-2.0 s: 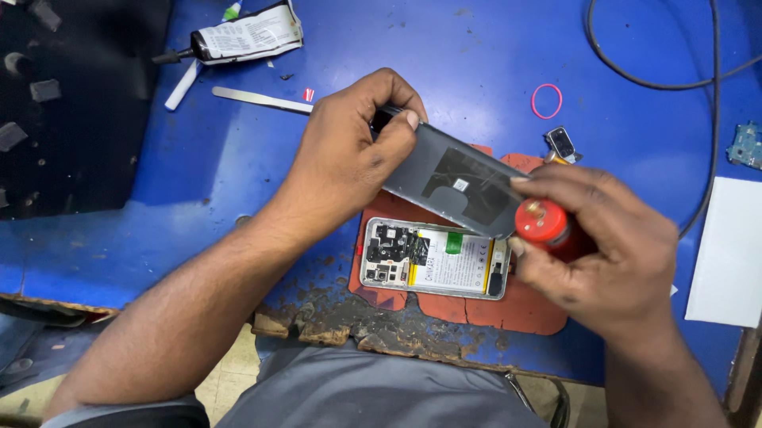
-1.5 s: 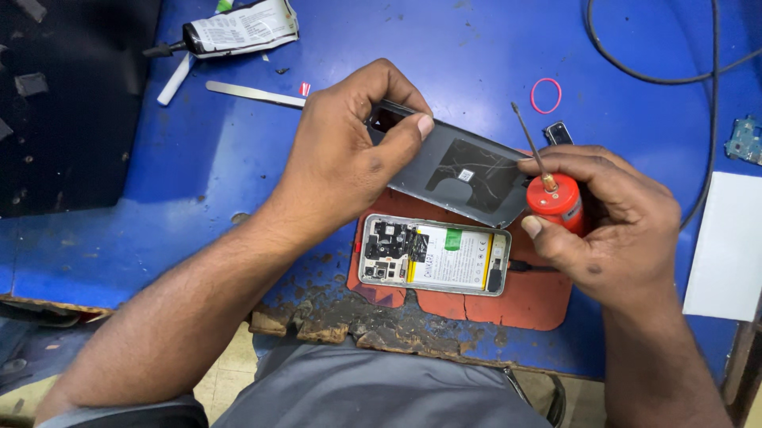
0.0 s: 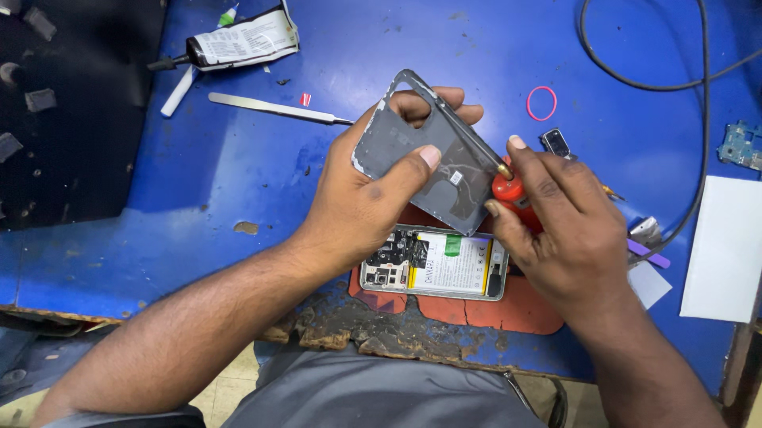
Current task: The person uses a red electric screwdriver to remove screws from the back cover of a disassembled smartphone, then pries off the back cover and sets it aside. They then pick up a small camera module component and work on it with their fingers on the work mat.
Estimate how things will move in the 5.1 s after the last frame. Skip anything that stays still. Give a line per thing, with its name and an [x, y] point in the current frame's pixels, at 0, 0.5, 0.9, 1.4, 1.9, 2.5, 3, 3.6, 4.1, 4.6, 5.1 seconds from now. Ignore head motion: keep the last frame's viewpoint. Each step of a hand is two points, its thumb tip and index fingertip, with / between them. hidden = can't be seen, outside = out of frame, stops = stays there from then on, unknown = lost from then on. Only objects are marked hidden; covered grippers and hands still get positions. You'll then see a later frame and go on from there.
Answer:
phone back cover, mint outside and grey inside: [423, 155] [424, 154] [431, 163] [434, 167] [407, 131] [378, 123] [389, 134] [382, 126] [337, 96] [331, 92] [337, 101]
red electric screwdriver: [518, 199] [519, 199] [516, 198] [516, 199] [546, 192] [525, 205] [506, 203] [512, 204] [547, 199] stops
left hand: [427, 155]/[449, 106] [428, 157]/[450, 105] [438, 169]/[462, 114] [441, 176]/[466, 110] [402, 130]/[412, 56] [423, 154]/[448, 99] [421, 162]/[446, 111] [413, 158]/[440, 101] [382, 117]/[401, 51] [374, 121]/[395, 47] [382, 130]/[399, 58]
right hand: [496, 204]/[516, 140] [495, 205]/[516, 141] [499, 205]/[516, 143] [495, 207]/[516, 143] [515, 198]/[538, 137] [496, 215]/[509, 159] [489, 207]/[501, 151] [494, 204]/[508, 149] [528, 196]/[538, 142] [534, 190]/[546, 140] [533, 190]/[545, 140]

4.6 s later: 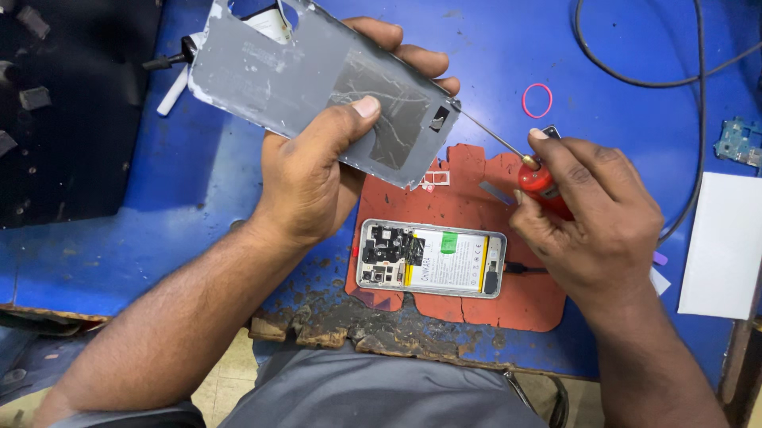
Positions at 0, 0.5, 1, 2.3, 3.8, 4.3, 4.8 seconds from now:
phone back cover, mint outside and grey inside: [321, 86] [327, 95] [325, 95] [324, 86] [334, 97] [543, 110] [517, 126]
red electric screwdriver: [544, 190] [544, 191] [542, 190] [559, 187] [602, 134] [666, 132] [666, 132]
left hand: [365, 115]/[386, 40] [372, 123]/[389, 51] [372, 126]/[386, 46] [375, 121]/[384, 28] [386, 120]/[396, 58] [479, 193]/[473, 169] [464, 181]/[455, 179]
right hand: [528, 185]/[539, 133] [527, 185]/[538, 133] [525, 184]/[536, 136] [543, 180]/[559, 126] [572, 144]/[616, 89] [522, 186]/[557, 133] [517, 204]/[543, 140]

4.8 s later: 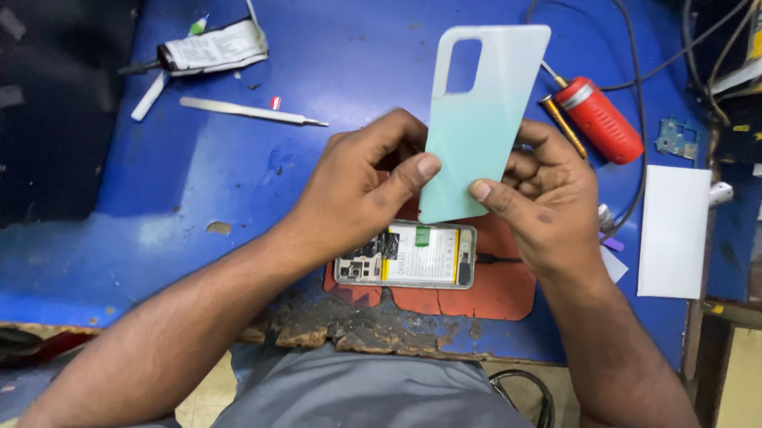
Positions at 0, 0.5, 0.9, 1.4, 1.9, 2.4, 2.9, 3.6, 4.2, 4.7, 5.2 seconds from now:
phone back cover, mint outside and grey inside: [480, 122] [535, 79] [515, 68] [508, 78] stops
opened smartphone body: [405, 254] [405, 254] [405, 254] [405, 254] [409, 256] [411, 260] [465, 241] [566, 241] [658, 246] [698, 237] [693, 231]
small black camera module: [508, 132] [508, 132] [508, 132] [505, 150] [507, 155] [508, 163] [508, 163] [508, 163] [508, 163] [508, 163] [517, 159]
left hand: [428, 158]/[421, 160] [392, 155]/[386, 143] [403, 158]/[403, 149] [410, 215]/[411, 180] [372, 304]/[379, 229] [369, 302]/[391, 254] [432, 249]/[433, 213] [579, 249]/[589, 200] [670, 243]/[686, 197] [524, 175]/[533, 157] [520, 169]/[526, 166]
right hand: [479, 183]/[499, 124] [568, 125]/[559, 101] [526, 127]/[536, 86] [496, 155]/[514, 129] [499, 171]/[512, 146] [424, 317]/[426, 272] [502, 281]/[515, 242] [603, 292]/[653, 225] [682, 294]/[718, 256] [710, 263]/[734, 235] [711, 266]/[746, 243]

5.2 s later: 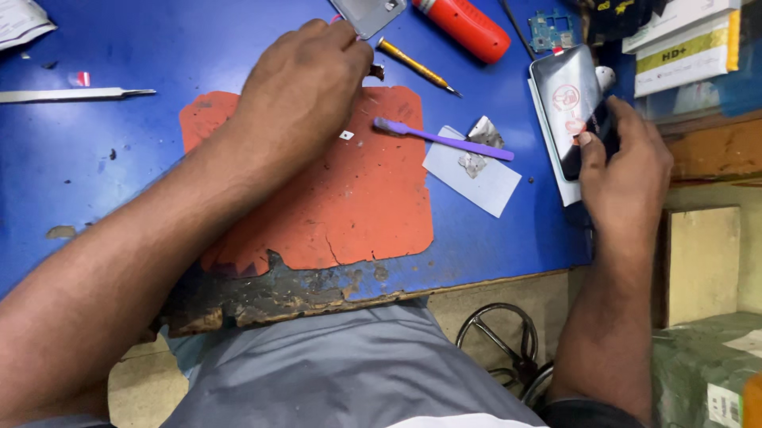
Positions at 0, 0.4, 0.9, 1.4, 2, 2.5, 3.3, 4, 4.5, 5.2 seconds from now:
opened smartphone body: [571, 109] [550, 103] stops
small black camera module: [375, 71] [292, 182] [275, 217] [287, 216] [288, 215] [287, 216] [286, 219] [292, 225] stops
thin metal blade: [346, 136] [346, 136] [323, 124] [348, 174] [317, 224] [315, 218] [338, 198] [313, 216] [316, 228] [313, 222]
left hand: [352, 73]/[361, 69] [270, 198]/[269, 169] [234, 243]/[222, 222] [249, 230]/[247, 202] [255, 222]/[252, 199] [254, 222]/[251, 199] [277, 229]/[245, 204] [275, 236]/[266, 199] stops
right hand: [590, 140]/[614, 106] [529, 128]/[531, 113] [303, 132]/[310, 120] [313, 169]/[307, 159] [297, 215]/[290, 205] [297, 212]/[291, 201] [316, 192]/[314, 180] [302, 210]/[293, 195] [301, 214]/[295, 201] [304, 212]/[298, 202]

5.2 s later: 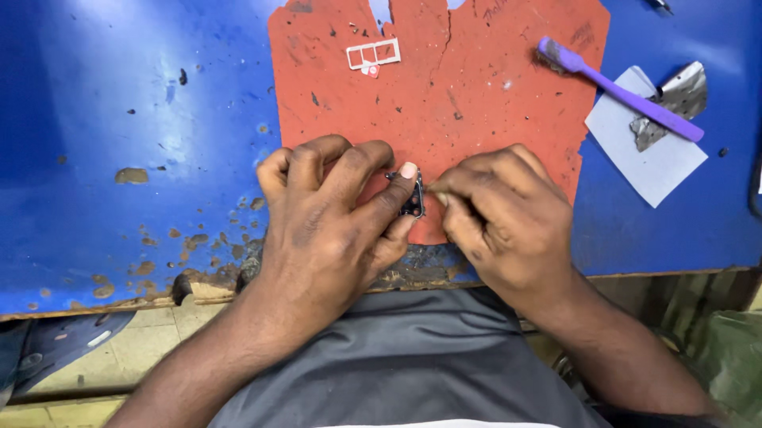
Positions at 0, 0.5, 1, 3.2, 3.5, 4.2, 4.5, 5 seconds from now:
small black camera module: [411, 196] [409, 196] [408, 197] [418, 191] [416, 192] [408, 187] stops
thin metal blade: [427, 188] [426, 186] [426, 184] hidden hidden [426, 162] [425, 163] [425, 170]
left hand: [410, 223]/[407, 175] [409, 222]/[409, 173] [406, 228]/[406, 180] [415, 225]/[417, 169] [412, 224]/[417, 166] [401, 219]/[402, 168] [398, 213]/[399, 175] [399, 210]/[395, 177]

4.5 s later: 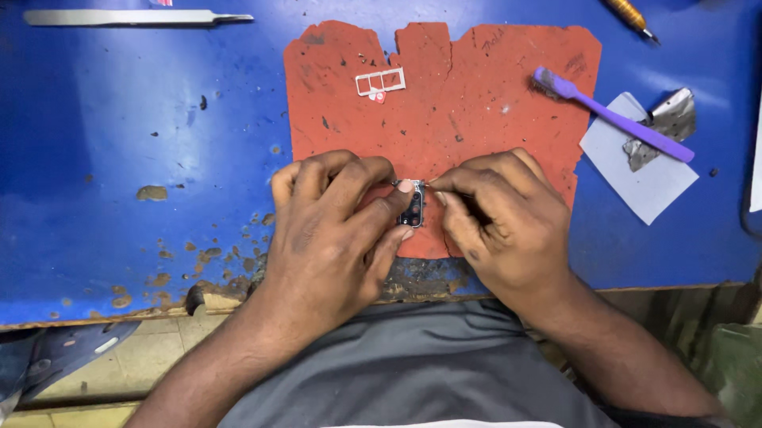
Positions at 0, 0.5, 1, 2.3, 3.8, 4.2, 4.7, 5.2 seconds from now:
thin metal blade: [429, 185] [429, 192] [427, 191] [430, 205] [427, 225] stops
right hand: [443, 194]/[444, 182] [446, 199]/[442, 185] [447, 198]/[444, 186] [445, 213]/[442, 200] [443, 228]/[443, 216] stops

